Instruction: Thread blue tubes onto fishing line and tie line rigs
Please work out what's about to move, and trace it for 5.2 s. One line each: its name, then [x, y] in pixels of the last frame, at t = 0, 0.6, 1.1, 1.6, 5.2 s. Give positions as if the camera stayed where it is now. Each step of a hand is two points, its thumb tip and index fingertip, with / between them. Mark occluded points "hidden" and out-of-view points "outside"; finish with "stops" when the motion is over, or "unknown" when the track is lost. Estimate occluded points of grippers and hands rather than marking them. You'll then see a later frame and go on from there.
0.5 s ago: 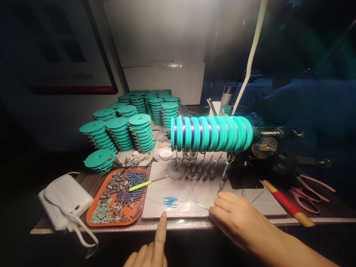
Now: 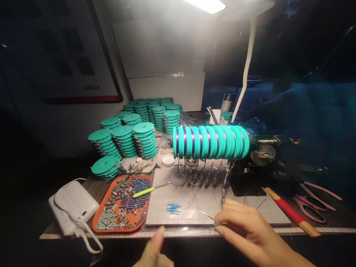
small blue tube: hidden [208, 241] [211, 248] [211, 249] [217, 251]
thin pink fishing line: [222, 206] [212, 228] [212, 242] [212, 244] [236, 227]
right hand: [217, 223]/[220, 237] [218, 239]/[211, 241] [219, 239]/[219, 255] [216, 247]/[213, 255] unknown

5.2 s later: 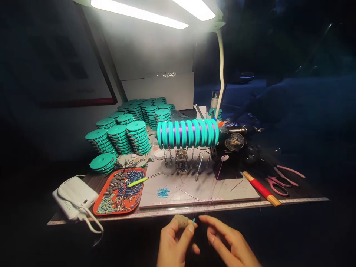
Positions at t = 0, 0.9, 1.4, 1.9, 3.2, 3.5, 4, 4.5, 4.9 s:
small blue tube: [194, 221] [203, 227] [210, 234] [211, 238] [205, 234] [209, 238] stops
thin pink fishing line: [210, 202] [209, 212] [214, 210] [215, 221] [209, 214] [212, 217] [188, 213] [198, 216] [212, 217]
left hand: [199, 225]/[198, 230] [202, 233]/[206, 240] [214, 238]/[214, 248] [210, 239]/[206, 242] [207, 233]/[202, 241] [206, 236]/[204, 231] [185, 221]/[194, 221] [197, 230]/[202, 235] [213, 235]/[208, 240]

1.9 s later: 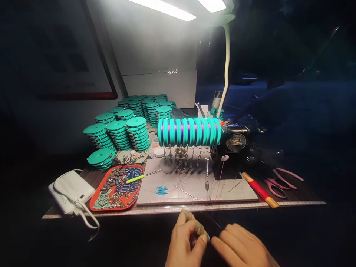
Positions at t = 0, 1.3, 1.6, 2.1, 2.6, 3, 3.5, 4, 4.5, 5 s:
small blue tube: [209, 237] [202, 233] [207, 237] [207, 236] [206, 235] [206, 234] [218, 232] [216, 230] [214, 228] [213, 225]
thin pink fishing line: [213, 220] [208, 213] [211, 216] [187, 211] [196, 215] [210, 216] [220, 213] [197, 221] [199, 214] [215, 212]
left hand: [208, 238]/[203, 241] [205, 232]/[200, 240] [203, 234]/[202, 229] [183, 219]/[192, 219] [195, 228]/[199, 233] [211, 234]/[205, 238] [220, 235]/[215, 244] [206, 226]/[196, 236] [206, 223]/[206, 235] [216, 228]/[211, 233]
right hand: [224, 244]/[214, 246] [219, 241]/[216, 249] [218, 255]/[211, 257] [180, 206]/[181, 210] [196, 208]/[196, 215] [203, 235]/[201, 243] [235, 253]/[221, 256] [195, 218]/[198, 224] [196, 208]/[198, 219] [231, 228]/[228, 238]

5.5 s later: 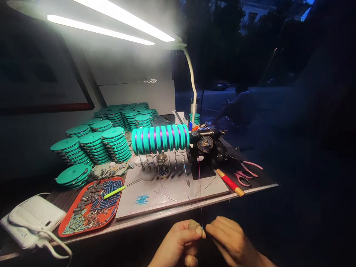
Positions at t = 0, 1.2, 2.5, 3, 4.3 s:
small blue tube: [203, 229] hidden hidden [198, 234] hidden
thin pink fishing line: [201, 210] [184, 212] [196, 203] [198, 213] [158, 222]
left hand: [205, 230]/[200, 234] [187, 222]/[187, 235] [199, 230]/[195, 233] [201, 231]/[196, 240] [166, 234]/[174, 226]
right hand: [214, 233]/[207, 241] [180, 210]/[182, 218] [201, 225]/[198, 233] [200, 251]/[205, 263] [153, 227]/[157, 235]

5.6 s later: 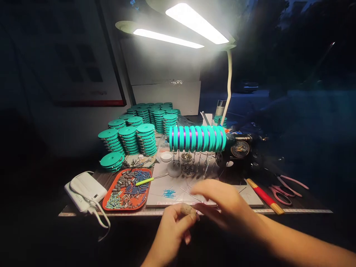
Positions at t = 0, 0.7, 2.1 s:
thin pink fishing line: [198, 208] [182, 199] [198, 211]
left hand: [198, 216]/[197, 221] [184, 218]/[194, 210] [200, 216]/[201, 225]
right hand: [192, 208]/[187, 207] [176, 195]/[180, 198] [199, 230]/[193, 239]

